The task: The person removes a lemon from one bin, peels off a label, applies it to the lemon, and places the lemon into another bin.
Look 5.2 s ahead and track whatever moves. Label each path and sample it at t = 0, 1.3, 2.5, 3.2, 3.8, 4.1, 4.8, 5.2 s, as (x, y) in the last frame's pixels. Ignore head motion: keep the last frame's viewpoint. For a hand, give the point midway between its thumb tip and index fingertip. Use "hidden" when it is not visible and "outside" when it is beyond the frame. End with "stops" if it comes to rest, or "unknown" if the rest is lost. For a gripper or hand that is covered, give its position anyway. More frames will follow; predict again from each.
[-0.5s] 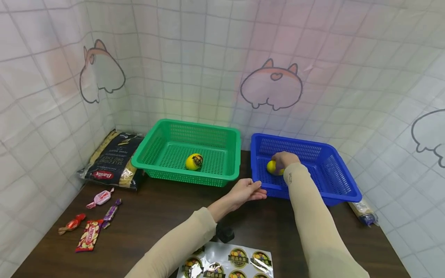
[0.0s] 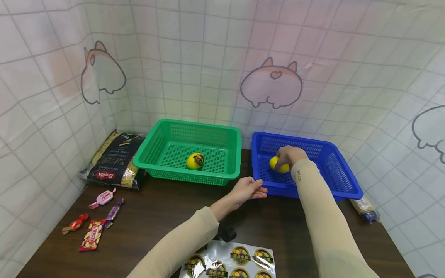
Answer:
yellow lemon: (280, 164) (268, 160) (244, 202) (236, 213) stops
left hand: (259, 182) (260, 183) (242, 193) (235, 205) (234, 202) stops
right hand: (275, 164) (263, 161) (241, 199) (234, 209) (218, 227) (210, 249) (213, 264) (215, 262)

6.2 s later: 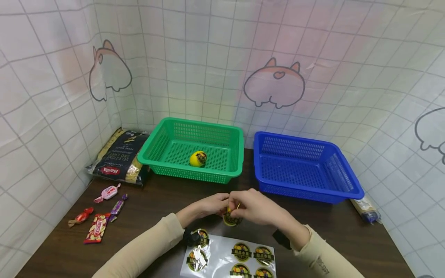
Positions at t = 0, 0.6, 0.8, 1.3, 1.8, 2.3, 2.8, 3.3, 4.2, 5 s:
round black and gold fruit sticker: (231, 217) (244, 204) (243, 205) (241, 204) (240, 205) (240, 204) (240, 204) (240, 206) stops
right hand: (230, 212) (241, 196) (241, 197) (238, 197) (236, 197) (235, 196) (234, 195) (236, 199) (237, 201) (240, 201)

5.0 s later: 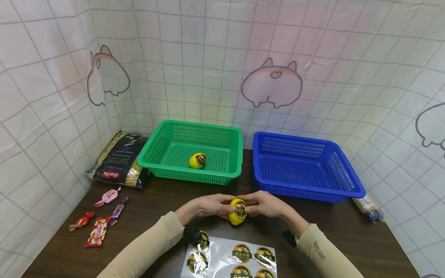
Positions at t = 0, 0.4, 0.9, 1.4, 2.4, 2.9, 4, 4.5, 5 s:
yellow lemon: (237, 212) (237, 212) (238, 213) (237, 215) (227, 204) (226, 187) (226, 148) (224, 138) (223, 143)
round black and gold fruit sticker: (240, 209) (240, 210) (240, 210) (239, 213) (231, 203) (229, 187) (230, 148) (229, 138) (229, 143)
left hand: (238, 202) (238, 203) (237, 204) (237, 206) (229, 196) (227, 178) (225, 142) (226, 133) (224, 139)
right hand: (239, 202) (239, 202) (240, 202) (240, 204) (239, 189) (237, 172) (233, 166) (234, 163) (236, 164)

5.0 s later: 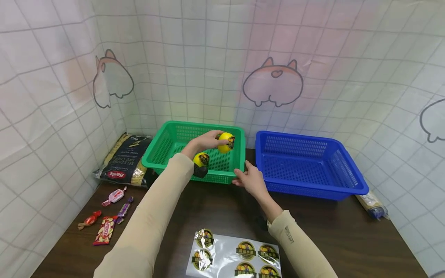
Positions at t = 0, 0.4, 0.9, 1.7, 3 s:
yellow lemon: (225, 142) (222, 147) (217, 152) (216, 160) (216, 164)
round black and gold fruit sticker: (231, 142) (228, 147) (223, 153) (222, 161) (220, 167)
left hand: (227, 138) (224, 142) (221, 150) (220, 156) (216, 156)

